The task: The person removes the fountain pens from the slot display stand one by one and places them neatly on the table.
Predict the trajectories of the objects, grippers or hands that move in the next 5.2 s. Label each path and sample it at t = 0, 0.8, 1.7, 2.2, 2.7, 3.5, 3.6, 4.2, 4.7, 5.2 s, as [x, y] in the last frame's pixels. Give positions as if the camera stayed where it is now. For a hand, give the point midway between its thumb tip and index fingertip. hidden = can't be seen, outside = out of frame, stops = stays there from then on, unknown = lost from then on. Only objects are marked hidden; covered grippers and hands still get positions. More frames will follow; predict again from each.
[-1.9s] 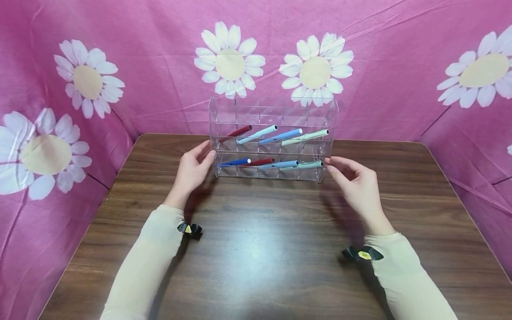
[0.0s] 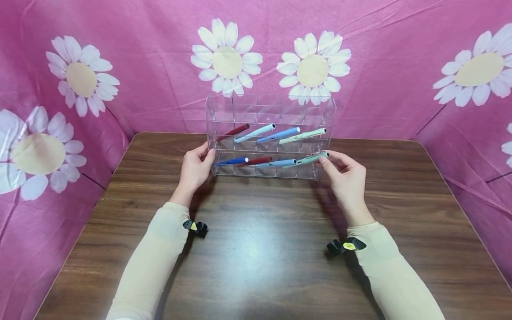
teal green fountain pen: [308, 160] [323, 155] [342, 170] [337, 186] [332, 194] [330, 200] stops
right hand: [329, 154] [350, 143] [363, 147] [347, 161] [339, 171] [335, 178] [334, 179] [337, 176] [342, 165] [345, 151]

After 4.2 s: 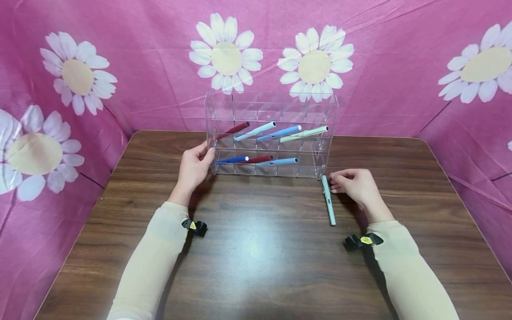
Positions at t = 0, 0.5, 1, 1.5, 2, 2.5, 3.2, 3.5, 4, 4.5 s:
pale mint fountain pen: [304, 134] [304, 134] [304, 134] [304, 134] [304, 134] [305, 134] [304, 134] [306, 133] [309, 131] [314, 129]
right hand: [339, 175] [344, 163] [347, 150] [347, 139] [339, 132] [334, 128] [329, 126] [331, 124] [337, 122] [345, 117]

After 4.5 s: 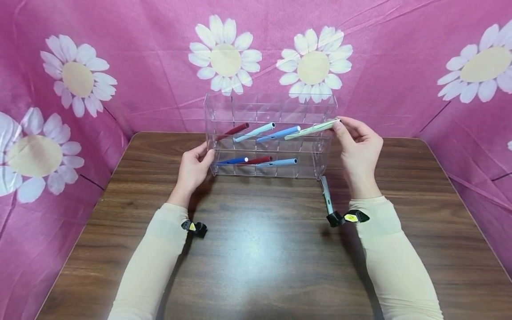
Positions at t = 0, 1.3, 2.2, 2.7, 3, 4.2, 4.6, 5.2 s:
pale mint fountain pen: [313, 130] [332, 129] [337, 147] [337, 157] [336, 162] [343, 181] [343, 189] [340, 197]
right hand: [343, 117] [367, 109] [369, 121] [363, 128] [359, 133] [357, 151] [350, 160] [345, 169]

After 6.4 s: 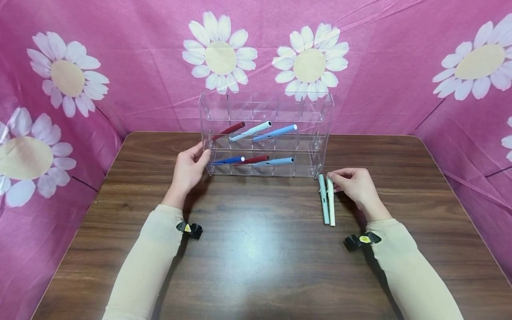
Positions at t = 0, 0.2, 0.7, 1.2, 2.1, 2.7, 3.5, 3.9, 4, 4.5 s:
right hand: [336, 175] [335, 176] [333, 177] [341, 172] [344, 165] [336, 162] [316, 158] [310, 156] [307, 157] [297, 159]

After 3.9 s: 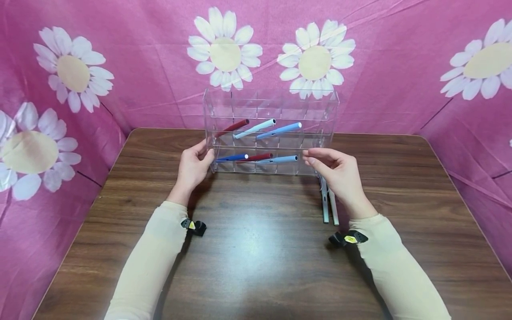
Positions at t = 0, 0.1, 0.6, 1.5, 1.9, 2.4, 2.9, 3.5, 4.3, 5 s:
grey-blue fountain pen: [278, 160] [278, 160] [278, 160] [278, 159] [281, 157] [287, 154] [293, 151] [302, 151] [316, 156] [332, 160]
right hand: [314, 155] [311, 155] [301, 157] [296, 157] [301, 152] [307, 147] [315, 143] [328, 139] [339, 135] [354, 135]

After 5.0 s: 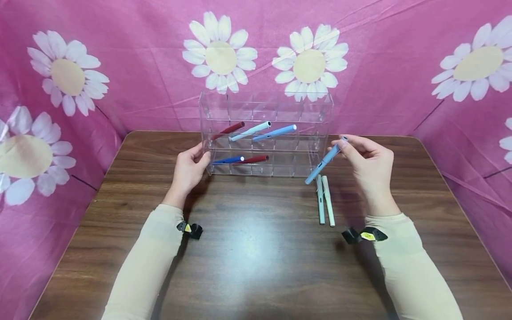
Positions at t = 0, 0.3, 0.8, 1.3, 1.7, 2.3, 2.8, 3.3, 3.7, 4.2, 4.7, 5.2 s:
grey-blue fountain pen: [326, 161] [329, 163] [336, 171] [340, 182] [342, 189] [338, 195] [337, 197] [334, 199] stops
right hand: [348, 136] [351, 139] [355, 143] [353, 153] [352, 161] [346, 167] [344, 171] [340, 174] stops

